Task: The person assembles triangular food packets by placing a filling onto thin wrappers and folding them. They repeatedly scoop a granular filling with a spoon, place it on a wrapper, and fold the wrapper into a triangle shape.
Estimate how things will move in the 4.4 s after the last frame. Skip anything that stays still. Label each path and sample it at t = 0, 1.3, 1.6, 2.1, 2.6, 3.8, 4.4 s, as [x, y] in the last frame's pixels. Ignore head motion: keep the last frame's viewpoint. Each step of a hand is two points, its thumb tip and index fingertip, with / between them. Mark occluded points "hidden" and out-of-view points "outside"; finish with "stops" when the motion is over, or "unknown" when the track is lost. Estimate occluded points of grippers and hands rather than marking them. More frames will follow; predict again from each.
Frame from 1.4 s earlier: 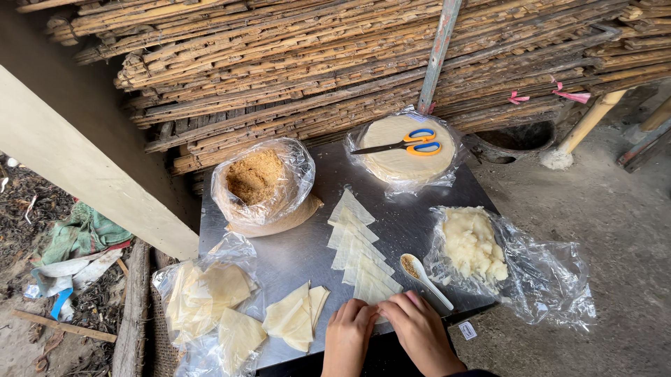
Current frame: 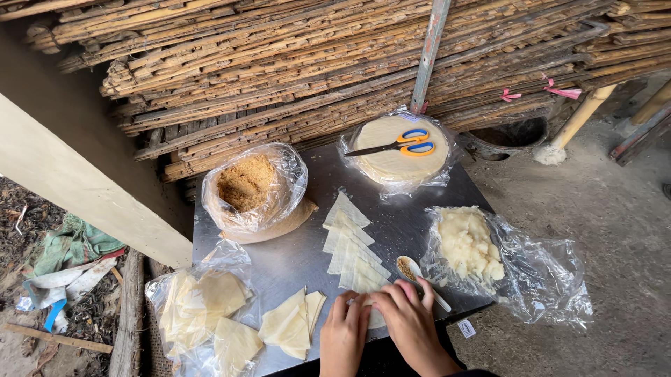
white soup spoon: [415, 274] [415, 274] [415, 274] [408, 275] [403, 279] [254, 177] [342, 247]
thin triangular wrapper: [369, 305] [369, 257] [341, 347] hidden hidden hidden hidden
left hand: [367, 309]/[364, 296] [362, 333]/[358, 320] [346, 357]/[338, 341] outside outside [366, 336]/[365, 328] [366, 329]/[362, 328]
right hand: [379, 307]/[374, 293] [373, 270]/[378, 260] [363, 342]/[362, 317] [422, 309]/[427, 292] [427, 293]/[429, 279] [272, 164]/[262, 168] [371, 231]/[362, 238]

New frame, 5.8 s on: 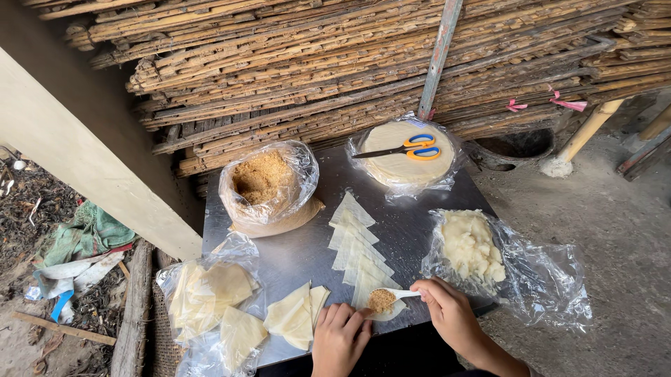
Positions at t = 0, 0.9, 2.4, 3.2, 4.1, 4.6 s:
white soup spoon: [393, 296] [399, 291] [426, 279] stops
left hand: [369, 323]/[368, 313] [370, 322]/[372, 310] [369, 310]/[367, 306] [374, 306]/[372, 299] [367, 299]/[366, 291] [366, 295]/[362, 285]
right hand: [422, 292]/[416, 287] [430, 289]/[424, 285] [380, 317]/[380, 301] [381, 296]/[378, 288] [383, 300]/[375, 285] [378, 295]/[372, 280]

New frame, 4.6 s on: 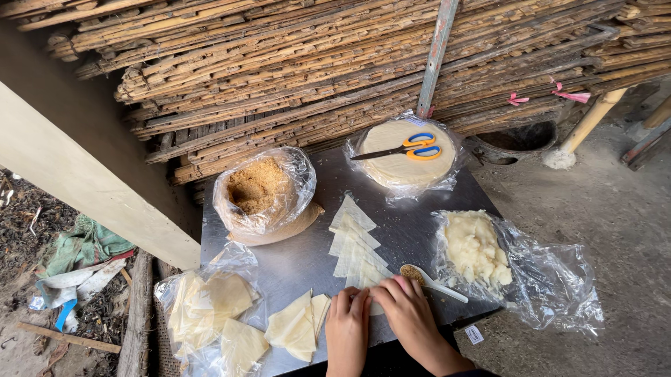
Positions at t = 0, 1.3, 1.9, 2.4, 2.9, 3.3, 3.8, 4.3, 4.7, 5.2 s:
white soup spoon: [429, 282] [429, 282] [429, 282] [416, 286] [422, 280] [426, 288] [455, 303] [410, 311] [401, 316] [402, 317]
thin triangular wrapper: [371, 302] [369, 266] [363, 304] outside hidden hidden hidden hidden hidden hidden
thin triangular wrapper: [370, 278] [370, 278] [370, 278] [370, 278] [370, 278] [370, 278] [379, 289] [387, 317] stops
left hand: [368, 300]/[364, 290] [359, 301]/[354, 285] [366, 315]/[354, 293] outside outside outside [376, 307]/[374, 304] [380, 348]/[377, 331] [365, 339]/[361, 328] [368, 336]/[365, 333]
right hand: [381, 300]/[374, 285] [361, 278]/[364, 246] [376, 307]/[377, 297] [437, 304]/[444, 288] [443, 301]/[447, 288] [457, 298]/[454, 289] [492, 318]/[485, 307] [444, 321]/[436, 311] [430, 325]/[425, 317] [430, 327]/[425, 319]

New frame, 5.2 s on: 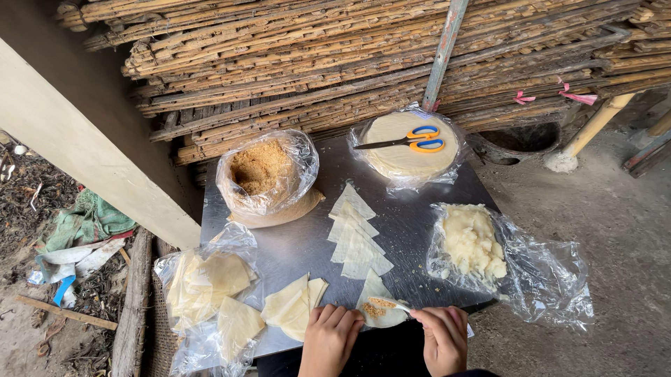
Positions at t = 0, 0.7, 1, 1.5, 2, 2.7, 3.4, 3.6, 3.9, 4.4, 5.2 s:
white soup spoon: [393, 305] [419, 278] stops
thin triangular wrapper: [377, 306] [382, 304] [384, 302] [377, 300] [374, 293] [372, 289] [370, 286] [370, 283] [366, 286] [365, 285] [367, 290]
left hand: [359, 322]/[356, 318] [368, 325]/[373, 313] [368, 331]/[375, 318] [373, 329]/[372, 319] [367, 300]/[366, 296] [369, 302]/[367, 298] [366, 297]/[364, 287] [365, 295]/[364, 284] [363, 294]/[363, 282] [362, 293]/[362, 277] [366, 299]/[362, 290]
right hand: [421, 316]/[416, 308] [444, 297]/[442, 287] [403, 325]/[407, 308] [382, 331]/[384, 307] [378, 300]/[378, 295] [377, 298]/[376, 293] [373, 302]/[371, 290] [373, 298]/[372, 282] [370, 293]/[371, 282] [370, 291]/[369, 276] [373, 298]/[374, 286]

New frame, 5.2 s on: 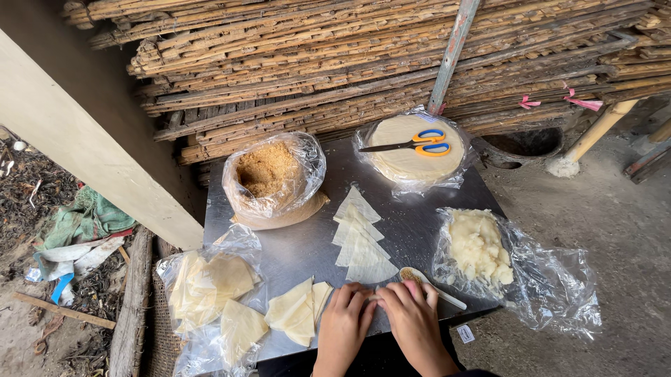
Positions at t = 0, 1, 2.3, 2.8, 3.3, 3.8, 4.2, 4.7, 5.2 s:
white soup spoon: [431, 286] [431, 286] [407, 287] [393, 277] [385, 270] [389, 269] [415, 252] stops
left hand: [373, 304]/[368, 295] [376, 306]/[374, 285] outside [347, 317]/[350, 305] [354, 282]/[353, 277] [358, 282]/[355, 265] [368, 292]/[372, 275] [368, 288]/[370, 277] [367, 281]/[366, 277]
right hand: [380, 303]/[380, 291] [392, 306]/[400, 279] [434, 297]/[437, 291] [418, 286]/[420, 277] [408, 278]/[406, 268] [410, 280]/[412, 270] [420, 272]/[435, 252] [384, 274]/[387, 265] [374, 287]/[374, 272]

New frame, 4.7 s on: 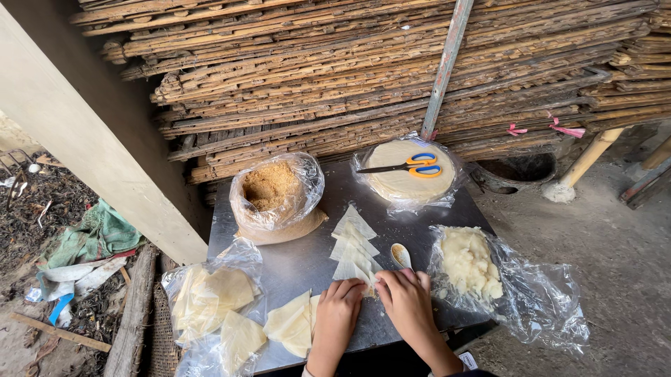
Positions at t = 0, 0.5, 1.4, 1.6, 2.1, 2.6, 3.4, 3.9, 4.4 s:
thin triangular wrapper: [366, 281] [363, 281] [357, 296] [357, 295] [355, 294] [353, 292] [359, 295] stops
left hand: [361, 297]/[363, 286] [359, 289]/[358, 285] [359, 314]/[357, 307] [356, 310]/[356, 306] [354, 306]/[353, 301] [354, 305]/[353, 294] [355, 305]/[354, 297] [356, 306]/[355, 292] [355, 308]/[353, 289]
right hand: [375, 284]/[378, 275] [366, 295]/[366, 281] [366, 300]/[362, 297] [364, 312]/[364, 303] [366, 307]/[361, 299] [363, 305]/[359, 290] [364, 307]/[364, 293] [360, 304]/[362, 290] [364, 298]/[360, 282]

